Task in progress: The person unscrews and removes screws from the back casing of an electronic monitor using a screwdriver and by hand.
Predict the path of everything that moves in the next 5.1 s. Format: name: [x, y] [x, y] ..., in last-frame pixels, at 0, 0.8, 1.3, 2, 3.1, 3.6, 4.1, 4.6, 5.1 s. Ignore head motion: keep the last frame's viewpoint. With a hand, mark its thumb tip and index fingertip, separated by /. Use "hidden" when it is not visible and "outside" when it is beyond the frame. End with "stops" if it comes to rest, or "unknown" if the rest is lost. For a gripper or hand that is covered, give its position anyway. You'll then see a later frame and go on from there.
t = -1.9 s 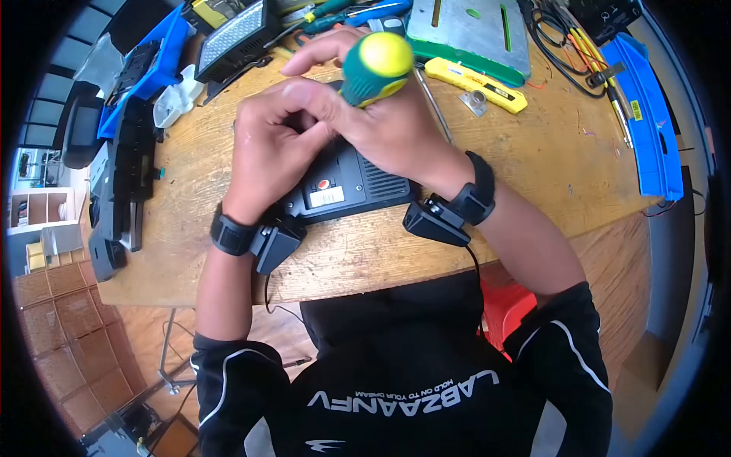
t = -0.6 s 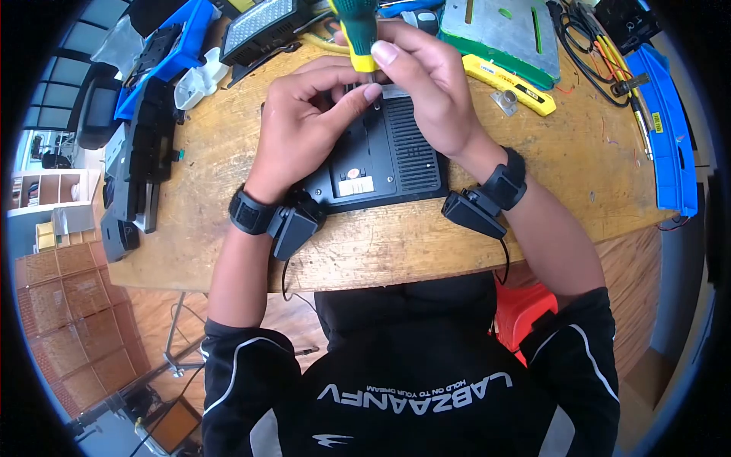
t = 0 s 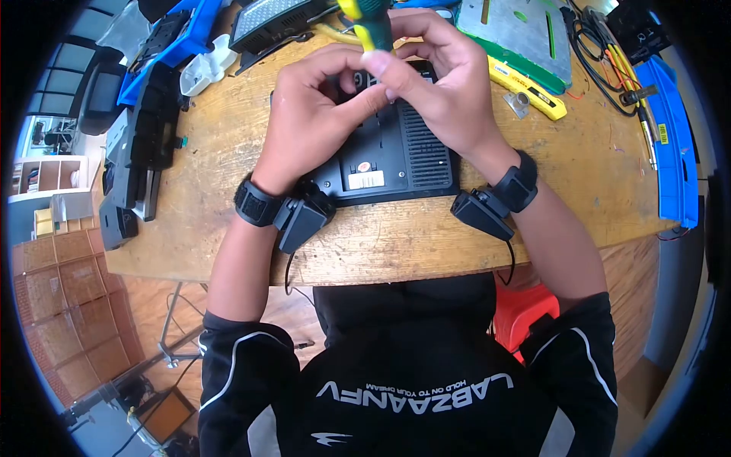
green and yellow screwdriver: [375, 34] [385, 35] [386, 39] [379, 40] [368, 52] [366, 51] [391, 45] [368, 47] [360, 47]
left hand: [385, 92]/[378, 75] [384, 91]/[380, 68] [385, 91]/[376, 71] [386, 87]/[384, 65] [374, 98]/[364, 90] [375, 92]/[367, 88] [383, 89]/[380, 68] [385, 91]/[382, 79] [382, 91]/[376, 80]
right hand: [385, 48]/[371, 24] [378, 55]/[381, 29] [373, 57]/[380, 16] [386, 46]/[387, 18] [355, 87]/[373, 38] [358, 87]/[368, 38] [365, 73]/[387, 18] [363, 75]/[376, 23] [362, 80]/[364, 27]

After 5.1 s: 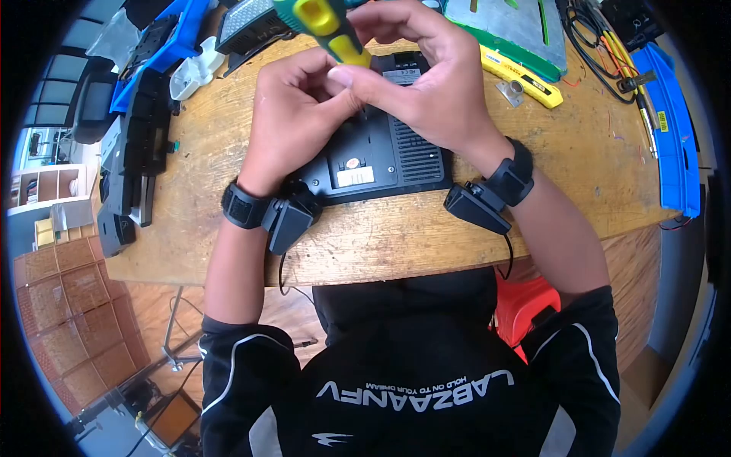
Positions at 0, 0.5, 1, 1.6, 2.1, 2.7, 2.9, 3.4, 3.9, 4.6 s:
green and yellow screwdriver: [340, 41] [391, 35] [397, 54] [472, 15] [464, 22] [462, 23] stops
left hand: [366, 85]/[360, 73] [376, 85]/[370, 59] [365, 86]/[367, 66] [365, 103]/[378, 79] [372, 98]/[368, 85] [378, 96]/[368, 87] [380, 99]/[368, 87] [379, 101]/[370, 90] [375, 101]/[371, 92] [379, 96]/[371, 89]
right hand: [342, 74]/[343, 20] [346, 59]/[367, 13] [333, 91]/[343, 9] outside/[427, 15] outside/[428, 14] outside/[428, 14] outside/[429, 14] outside/[427, 15] outside/[429, 15] [462, 0]/[431, 17]

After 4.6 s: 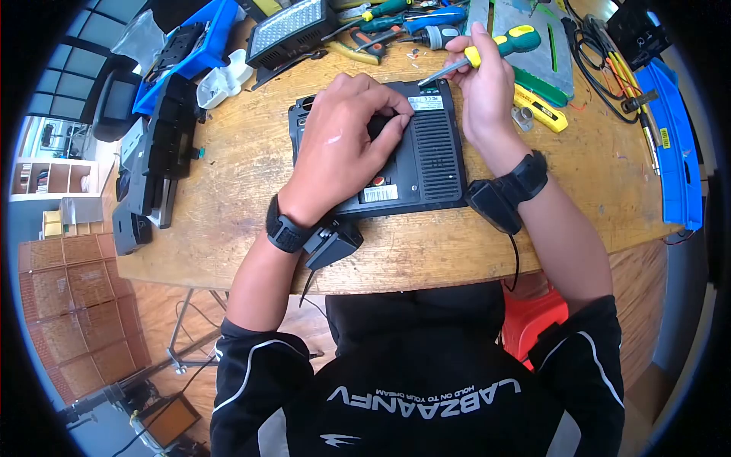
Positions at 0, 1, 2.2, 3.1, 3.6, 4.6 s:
green and yellow screwdriver: [476, 55] [479, 56] [453, 51] [317, 72] [319, 80] [308, 89]
left hand: [406, 121]/[398, 114] [243, 95]/[241, 93] [331, 145]/[329, 101] [323, 123]/[323, 101] [327, 120]/[328, 106] [324, 121]/[327, 106]
right hand: [480, 32]/[452, 46] [480, 28]/[453, 48] [425, 35]/[414, 38] [367, 104]/[367, 60] [429, 40]/[410, 48] [422, 43]/[404, 57]

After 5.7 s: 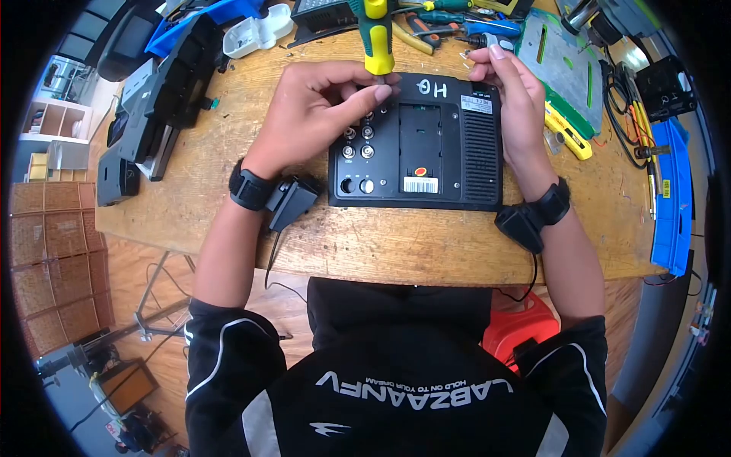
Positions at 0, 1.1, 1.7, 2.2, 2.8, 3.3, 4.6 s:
green and yellow screwdriver: [378, 50] [390, 62] [376, 65] [388, 59] [383, 59] [384, 61] [480, 52]
left hand: [389, 100]/[383, 87] [385, 106]/[381, 90] [379, 100]/[379, 85] [386, 98]/[390, 82] [383, 101]/[381, 83] [377, 99]/[374, 84] [357, 71]/[348, 63]
right hand: [495, 48]/[469, 55] [433, 143]/[393, 73] [425, 154]/[386, 73] [422, 140]/[394, 71] [421, 155]/[386, 68] [421, 140]/[395, 78] [510, 66]/[482, 52]

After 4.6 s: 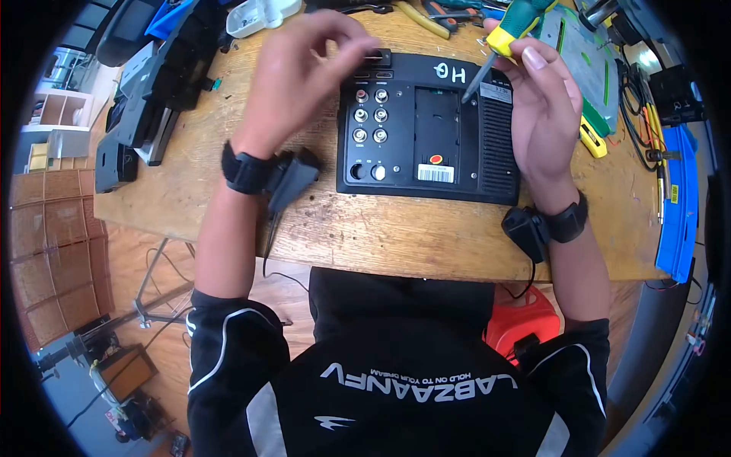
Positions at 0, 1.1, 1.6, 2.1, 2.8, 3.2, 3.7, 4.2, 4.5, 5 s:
green and yellow screwdriver: [504, 38] [497, 40] [471, 55] [419, 103] [385, 109] [404, 104] [393, 108] [392, 109] [396, 102] [403, 100]
left hand: [371, 50]/[362, 41] [390, 126]/[409, 57] [391, 99]/[390, 37] [381, 113]/[398, 87] [383, 135]/[396, 70] [370, 141]/[388, 116] [394, 143]/[402, 93] [401, 142]/[404, 72] [371, 143]/[390, 101] [385, 140]/[396, 110]
right hand: [535, 55]/[506, 38] [524, 56]/[497, 44] [487, 77]/[467, 60] [432, 143]/[412, 128] [427, 158]/[403, 127] [426, 159]/[393, 135] [417, 161]/[390, 129] [425, 163]/[395, 134] [428, 160]/[399, 130] [432, 162]/[401, 128]

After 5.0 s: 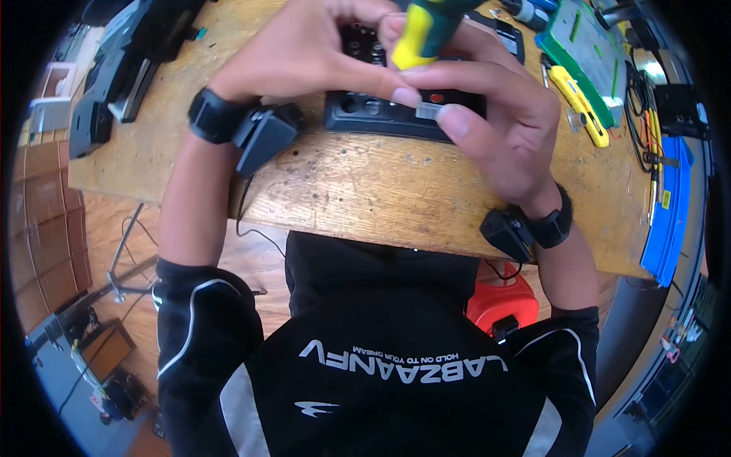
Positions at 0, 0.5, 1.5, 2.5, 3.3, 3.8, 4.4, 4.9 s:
green and yellow screwdriver: [418, 46] [423, 41] [483, 19] [485, 23] [474, 29] [473, 30] [485, 23] [484, 23]
left hand: [391, 89]/[406, 58] [401, 99]/[420, 65] [381, 112]/[410, 97] [393, 114]/[390, 90] stops
right hand: [446, 116]/[414, 74] [452, 122]/[415, 74] [512, 71]/[468, 27] [483, 47]/[471, 26] [474, 58]/[464, 40] [470, 62]/[461, 49] [478, 53]/[470, 35] [478, 53]/[469, 33]

